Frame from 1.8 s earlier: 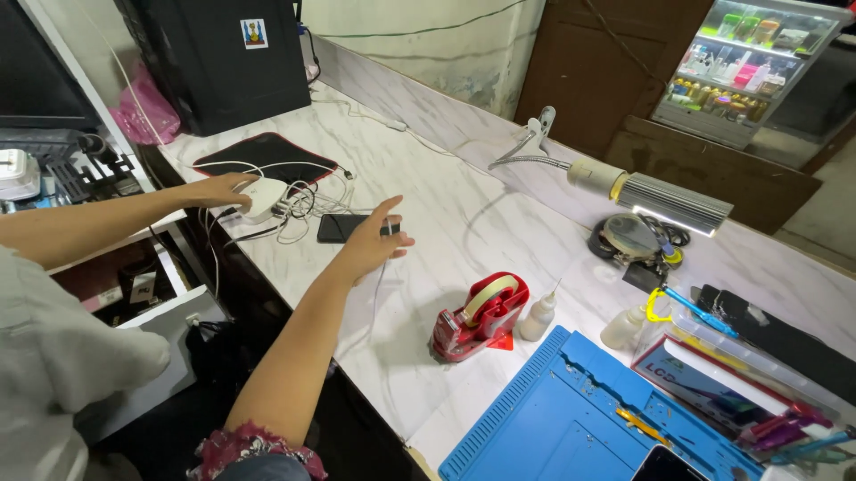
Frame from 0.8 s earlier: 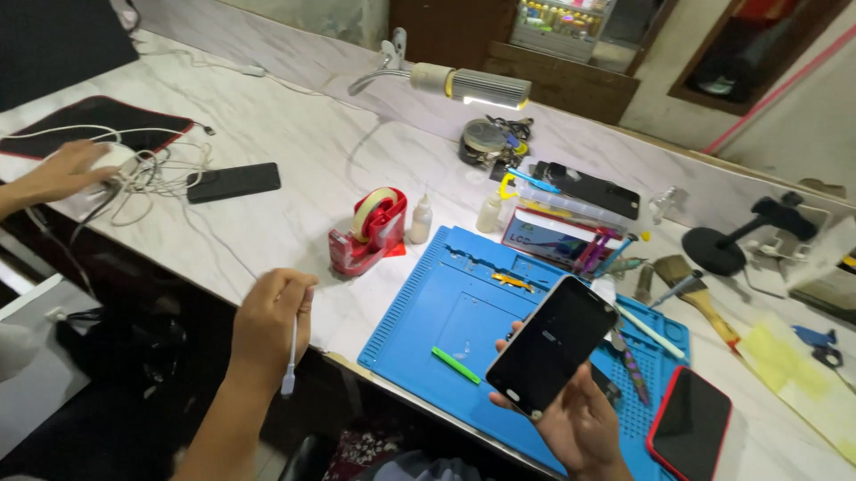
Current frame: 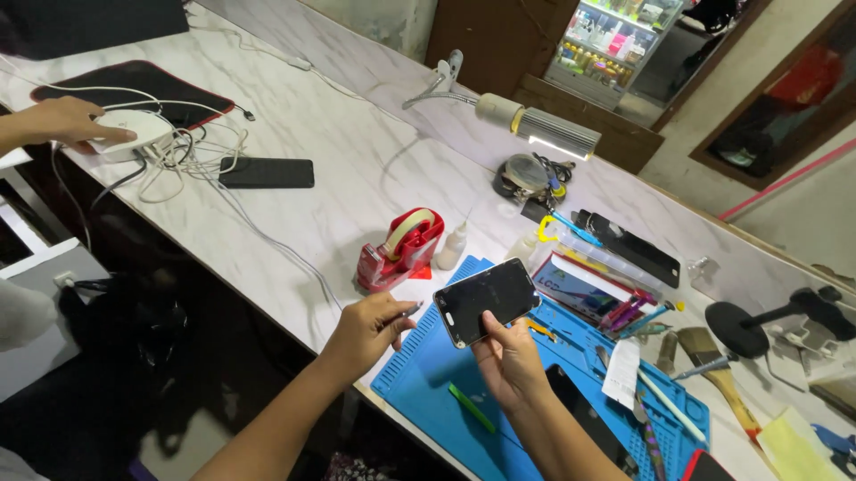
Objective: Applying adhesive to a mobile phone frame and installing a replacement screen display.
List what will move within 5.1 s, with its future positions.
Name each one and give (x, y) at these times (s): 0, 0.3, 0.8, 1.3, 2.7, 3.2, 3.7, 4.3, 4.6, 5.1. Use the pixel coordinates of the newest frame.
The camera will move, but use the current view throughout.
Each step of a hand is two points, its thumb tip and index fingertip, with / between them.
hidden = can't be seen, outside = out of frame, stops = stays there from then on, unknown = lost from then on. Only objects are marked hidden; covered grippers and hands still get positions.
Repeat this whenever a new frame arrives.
Samsung phone with gold rim: (487, 301) (473, 308) (466, 312) (466, 312) (472, 311) (444, 326) (444, 326) (451, 321) (447, 311) (418, 262)
lavender charging cable: (284, 247) (281, 245) (280, 240) (274, 240) (281, 249) (278, 248) (280, 253) (284, 250) (282, 244) (337, 160)
left hand: (415, 325)/(421, 308) (417, 322)/(417, 327) (420, 329)/(417, 320) (411, 333)/(406, 326) (435, 362)/(420, 289) (413, 383)/(404, 298) (381, 358)/(377, 355) (416, 371)/(404, 297) (415, 342)/(436, 274) (415, 228)/(439, 234)
right hand: (485, 315)/(499, 300) (472, 314)/(478, 306) (471, 317)/(473, 318) (469, 318)/(467, 311) (466, 324)/(487, 297) (451, 336)/(462, 336) (445, 339)/(454, 326) (450, 334)/(455, 326) (446, 335)/(445, 323) (438, 346)/(435, 326)

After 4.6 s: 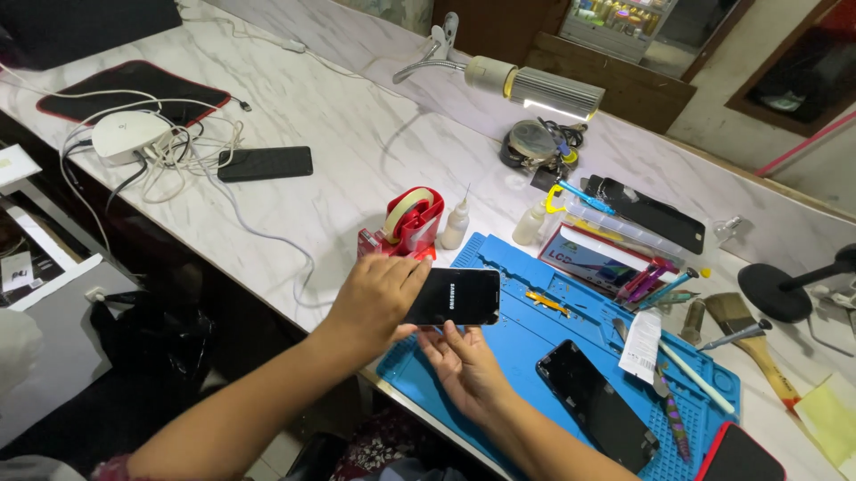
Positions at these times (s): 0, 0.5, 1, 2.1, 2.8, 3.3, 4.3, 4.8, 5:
Samsung phone with gold rim: (448, 297) (416, 248) (411, 252) (401, 252) stops
lavender charging cable: (278, 239) (325, 147) (270, 187) (289, 194) (315, 191) stops
left hand: (414, 332)/(429, 262) (407, 214)/(433, 218) (369, 208)/(447, 201) (392, 181)/(371, 175) (356, 209)/(339, 190) (450, 461)/(462, 442) (475, 392)/(486, 364) (480, 396)/(477, 383) (483, 399)/(477, 388)
right hand: (445, 323)/(446, 310) (435, 335)/(435, 313) (438, 335)/(437, 315) (431, 337)/(430, 317) (430, 333)/(431, 314) (440, 410)/(433, 386) outside outside outside

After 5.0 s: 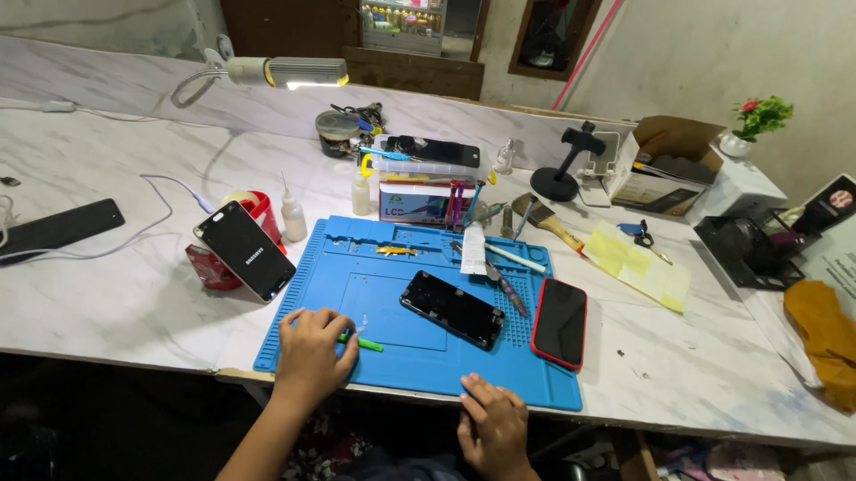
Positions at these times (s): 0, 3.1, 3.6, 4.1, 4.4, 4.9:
green plastic pry tool: (360, 342) (421, 248) stops
black smartphone: (452, 310) (591, 298) hidden hidden hidden (530, 261)
black phone screen display assembly: (435, 151) (435, 151) (414, 147) (434, 122) (450, 170) (415, 239)
left hand: (357, 337)/(350, 332) (372, 211)/(376, 196) (360, 221)/(366, 201) (360, 223)/(367, 208) (374, 225)/(375, 206) (385, 229)/(389, 216)
right hand: (464, 411)/(460, 396) (574, 315)/(600, 287) (420, 170)/(423, 134) (438, 133)/(446, 119) (464, 166)/(427, 166) (448, 236)/(411, 239)

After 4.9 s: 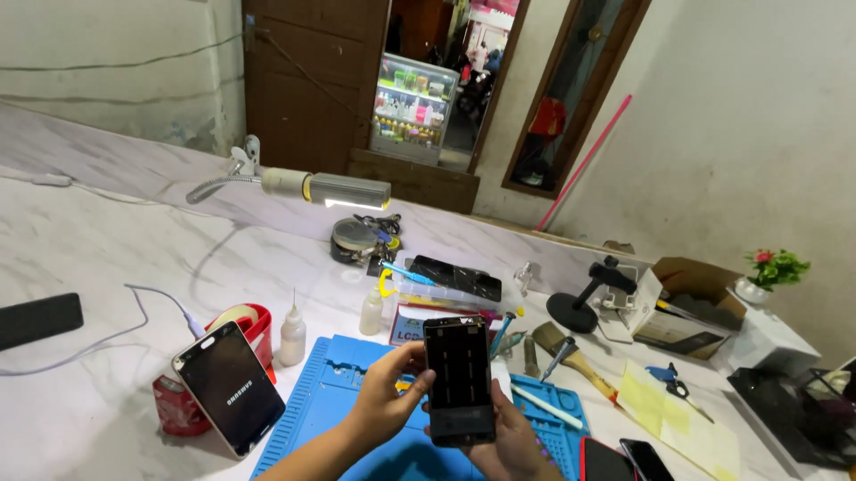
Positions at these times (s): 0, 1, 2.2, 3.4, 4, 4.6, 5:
black phone screen display assembly: (459, 379) (438, 383) (447, 401) (412, 387) (415, 387) (438, 384) (439, 379)
flat metal pry blade: hidden hidden (569, 363) (525, 384) (540, 415) (520, 415) (517, 416)
B-7000 glue tube: (500, 377) (497, 396) (481, 380) stops
left hand: (434, 372)/(438, 354) (421, 369)/(400, 327) (429, 375)/(418, 369) (434, 377)/(421, 362) (437, 380)/(428, 364) (440, 385)/(431, 373) (440, 387)/(432, 374)
right hand: (495, 378)/(447, 374) (490, 386)/(492, 366) (603, 347)/(596, 352) (512, 397)/(551, 374) (537, 409)/(540, 407) (501, 408)/(501, 397) (496, 408)/(494, 396)

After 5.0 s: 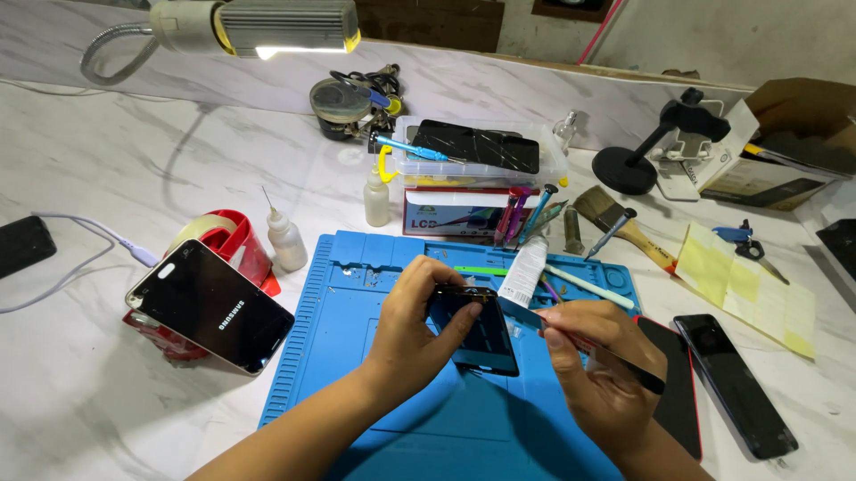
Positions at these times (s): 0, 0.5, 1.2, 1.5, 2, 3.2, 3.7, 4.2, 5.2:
black phone screen display assembly: (473, 329) (472, 328) (472, 337) (474, 338) (461, 334) (430, 344) (444, 335) (455, 335) (517, 301)
flat metal pry blade: (582, 343) (581, 328) (545, 363) (542, 371) (535, 352) (497, 427) (482, 424) (528, 406) (643, 276)
left hand: (475, 304)/(463, 290) (476, 308)/(456, 296) (483, 312)/(453, 298) (487, 322)/(453, 298) (467, 301)/(437, 284) (367, 272)/(417, 218) (350, 263)/(409, 212) (395, 297)/(436, 220) (449, 305)/(453, 290)
right hand: (552, 333)/(549, 318) (556, 321)/(552, 311) (504, 348)/(499, 342) (508, 350)/(496, 344) (494, 345)/(490, 334) (496, 425)/(492, 420) (483, 434)/(489, 434) (522, 401)/(539, 401) (633, 273)/(632, 269)

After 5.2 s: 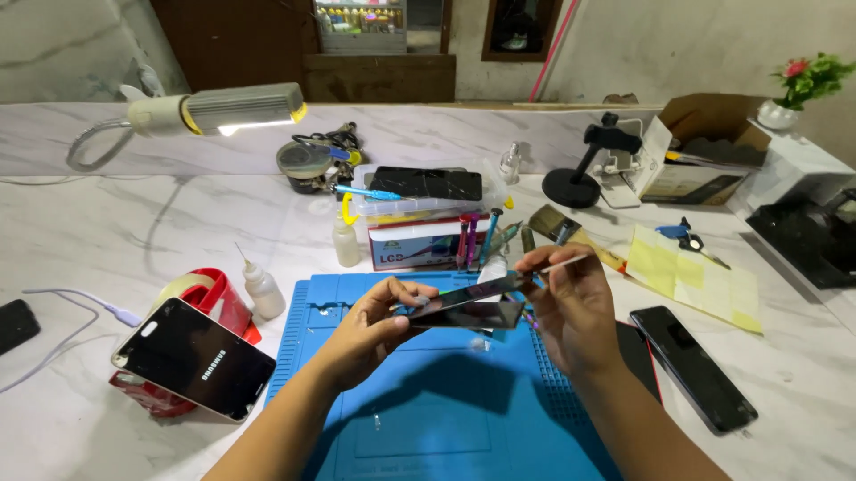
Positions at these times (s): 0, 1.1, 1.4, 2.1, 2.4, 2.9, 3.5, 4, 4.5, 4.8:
black phone screen display assembly: (464, 305) (463, 389) (457, 389) (449, 392) (449, 392) (449, 392) (461, 390) (465, 394) (457, 338) (447, 326)
flat metal pry blade: (555, 265) (525, 371) stops
B-7000 glue tube: (492, 271) (492, 271) (481, 291) (490, 296) (497, 292) (565, 258) (563, 257) (565, 255) (579, 252) (568, 258)
small clear glue cap: hidden hidden hidden (432, 332) (434, 330) (436, 347) (466, 363) (480, 348) (457, 290) (434, 273)
left hand: (407, 317)/(412, 306) (431, 431)/(447, 355) (431, 444)/(437, 360) (441, 331)/(430, 331) (440, 326)/(432, 341) (433, 343)/(427, 321) (438, 427)/(462, 368) (448, 431)/(480, 355) (446, 378)/(458, 293) (440, 362)/(434, 275)
right hand: (556, 266)/(557, 263) (511, 341)/(514, 329) (499, 332)/(470, 316) (529, 278)/(527, 260) (483, 307)/(490, 294) (555, 258)/(559, 247) (553, 264)/(558, 251) (549, 265)/(557, 251) (571, 256)/(575, 242) (551, 268)/(560, 249)

